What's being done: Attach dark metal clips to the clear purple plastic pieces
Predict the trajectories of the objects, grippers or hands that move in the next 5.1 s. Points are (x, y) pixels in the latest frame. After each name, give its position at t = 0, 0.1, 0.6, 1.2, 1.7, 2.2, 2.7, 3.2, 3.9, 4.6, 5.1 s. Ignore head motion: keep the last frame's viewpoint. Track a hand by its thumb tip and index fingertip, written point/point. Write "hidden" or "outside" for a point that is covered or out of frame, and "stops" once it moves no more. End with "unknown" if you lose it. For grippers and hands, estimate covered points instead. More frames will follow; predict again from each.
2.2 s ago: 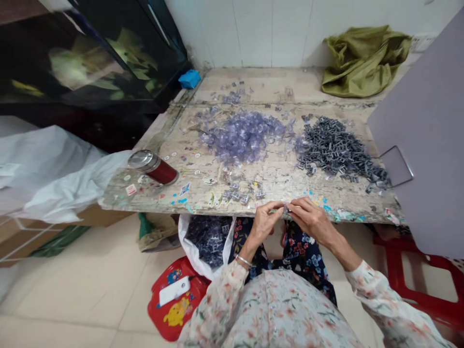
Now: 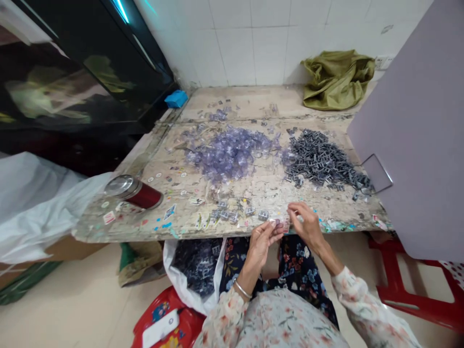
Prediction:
clear purple plastic piece: (276, 223) (274, 224) (275, 229) (276, 231) (274, 235) (275, 236) (275, 236) (275, 235) (273, 237) (279, 223) (283, 220)
dark metal clip: hidden (298, 186) (296, 205) (282, 227) (276, 236) (276, 236) (276, 236) (276, 235) (274, 237) (279, 223) (283, 220)
left hand: (278, 222)/(279, 223) (277, 224)/(278, 224) (278, 227)/(278, 231) (279, 230)/(280, 233) (275, 232)/(278, 240) (276, 233)/(282, 241) (275, 236)/(284, 236) (272, 240)/(280, 232) (270, 242)/(279, 232) (279, 223)/(284, 223) (281, 224)/(286, 221)
right hand: (291, 211)/(286, 208) (297, 192)/(297, 189) (297, 200)/(299, 198) (283, 229)/(282, 227) (285, 246)/(275, 237) (285, 247)/(277, 237) (283, 247)/(276, 237) (281, 243)/(278, 241) (277, 244)/(274, 234) (286, 228)/(278, 222) (289, 224)/(284, 221)

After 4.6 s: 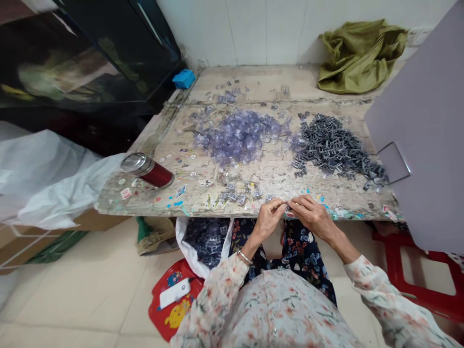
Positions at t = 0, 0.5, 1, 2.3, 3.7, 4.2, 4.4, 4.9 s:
clear purple plastic piece: (287, 206) (291, 204) (292, 206) (266, 192) stops
clear purple plastic piece: hidden hidden hidden (281, 202) (286, 210) stops
dark metal clip: hidden hidden hidden (299, 184) (288, 211) stops
left hand: (287, 206)/(292, 207) (288, 208)/(293, 206) (288, 209)/(292, 210) (282, 200)/(283, 202) (288, 206)/(289, 214) (283, 207)/(287, 218) (283, 208)/(289, 214) (284, 212)/(290, 206)
right hand: (294, 212)/(286, 205) (296, 208)/(292, 205) (294, 209)/(291, 208) (292, 184)/(294, 189) (296, 221)/(288, 213) (291, 224)/(283, 214) (292, 223)/(285, 212) (293, 222)/(288, 216)

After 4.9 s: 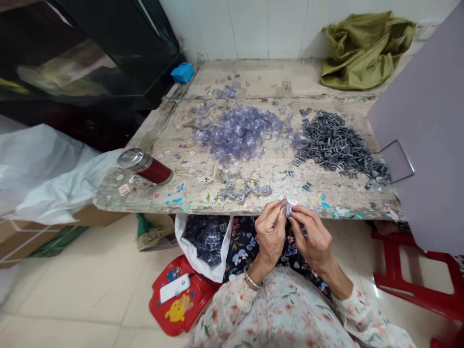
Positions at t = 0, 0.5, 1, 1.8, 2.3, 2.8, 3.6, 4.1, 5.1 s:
clear purple plastic piece: (288, 208) (285, 211) (283, 214) (284, 213) (285, 213) (285, 212) (284, 215) stops
dark metal clip: (289, 210) (286, 212) (284, 215) (284, 214) (285, 214) (286, 213) (285, 216) stops
left hand: (284, 210)/(291, 204) (283, 205)/(286, 216) (285, 207)/(286, 215) (285, 210)/(286, 213) (285, 211)/(286, 214) (285, 212)/(286, 216) (283, 213)/(286, 217) (281, 215)/(281, 223) (284, 214)/(287, 219)
right hand: (294, 221)/(289, 214) (292, 223)/(287, 214) (290, 224)/(283, 218) (293, 225)/(285, 217) (295, 225)/(285, 216) (294, 225)/(284, 214) (292, 223)/(284, 214) (288, 227)/(279, 211) (289, 224)/(281, 212)

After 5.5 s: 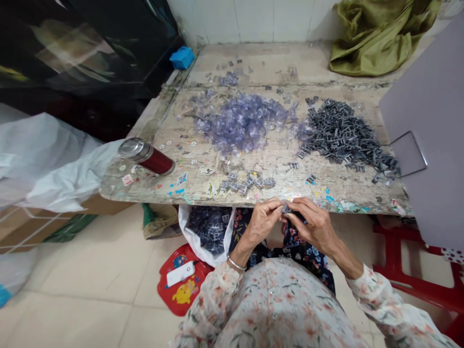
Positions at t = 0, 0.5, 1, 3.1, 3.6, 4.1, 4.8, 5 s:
clear purple plastic piece: (286, 208) (289, 196) (288, 198) hidden hidden hidden hidden hidden
dark metal clip: (286, 209) (289, 196) (288, 198) hidden hidden hidden hidden hidden
clear purple plastic piece: hidden hidden hidden (287, 195) (287, 209) (289, 205) (285, 207) (284, 207)
dark metal clip: hidden hidden hidden hidden hidden (321, 187) (305, 191) (302, 192)
left hand: (288, 206)/(289, 216) (287, 200)/(293, 200) (284, 203)/(291, 199) unknown
right hand: (290, 214)/(283, 207) (295, 202)/(288, 196) (292, 201)/(287, 202) (287, 199)/(285, 191) (287, 216)/(283, 200) (319, 188)/(317, 184) (308, 191)/(303, 188) (303, 193)/(303, 193)

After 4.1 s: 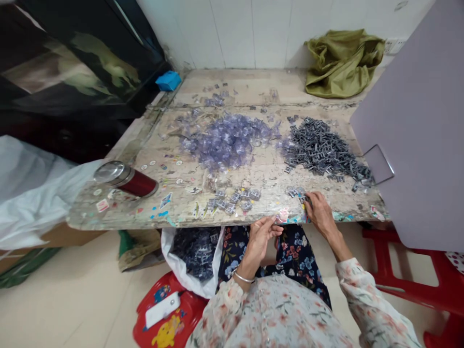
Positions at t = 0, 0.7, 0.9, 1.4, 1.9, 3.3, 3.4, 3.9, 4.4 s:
clear purple plastic piece: (277, 220) (273, 223) (272, 222) (272, 224) (273, 228) (270, 239) (269, 234) (274, 211) (273, 213)
dark metal clip: (307, 199) (293, 204) (290, 205) (275, 226) (274, 230) (271, 239) (270, 234) (274, 211) (274, 213)
left hand: (279, 217)/(278, 221) (274, 218)/(274, 224) (274, 218)/(275, 223) (275, 220)/(276, 225) (274, 223)/(277, 231) (271, 235)/(273, 246) (271, 229)/(274, 240) (271, 214)/(277, 210) (270, 216)/(276, 214)
right hand: (306, 201)/(304, 196) (295, 204)/(290, 201) (291, 206)/(291, 207) (286, 236)/(275, 227) (286, 240)/(275, 233) (277, 245)/(269, 237) (278, 239)/(269, 231) (279, 213)/(274, 211) (278, 214)/(274, 215)

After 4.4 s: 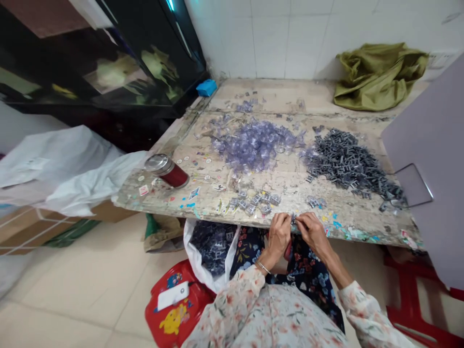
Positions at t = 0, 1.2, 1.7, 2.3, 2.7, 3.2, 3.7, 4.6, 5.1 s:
clear purple plastic piece: (294, 219) (279, 209) stops
clear purple plastic piece: hidden (297, 221) (301, 229) (296, 228) (298, 229) (297, 229) (303, 231) (302, 234) (302, 243)
dark metal clip: hidden hidden (322, 204) (317, 204) (321, 207) (310, 220) (306, 234) (303, 238) (302, 244)
left hand: (290, 222)/(295, 221) (302, 220)/(301, 222) (302, 228)/(300, 231) (298, 226)/(296, 229) (299, 227)/(298, 229) (300, 226)/(298, 229) (304, 227)/(302, 233) (302, 227)/(301, 240) (304, 238)/(306, 238)
right hand: (298, 221)/(294, 221) (299, 219)/(295, 218) (325, 205)/(322, 201) (317, 206)/(317, 203) (318, 209)/(321, 207) (314, 217)/(310, 216) (315, 247)/(306, 235) (313, 249)/(304, 237) (309, 251)/(302, 231)

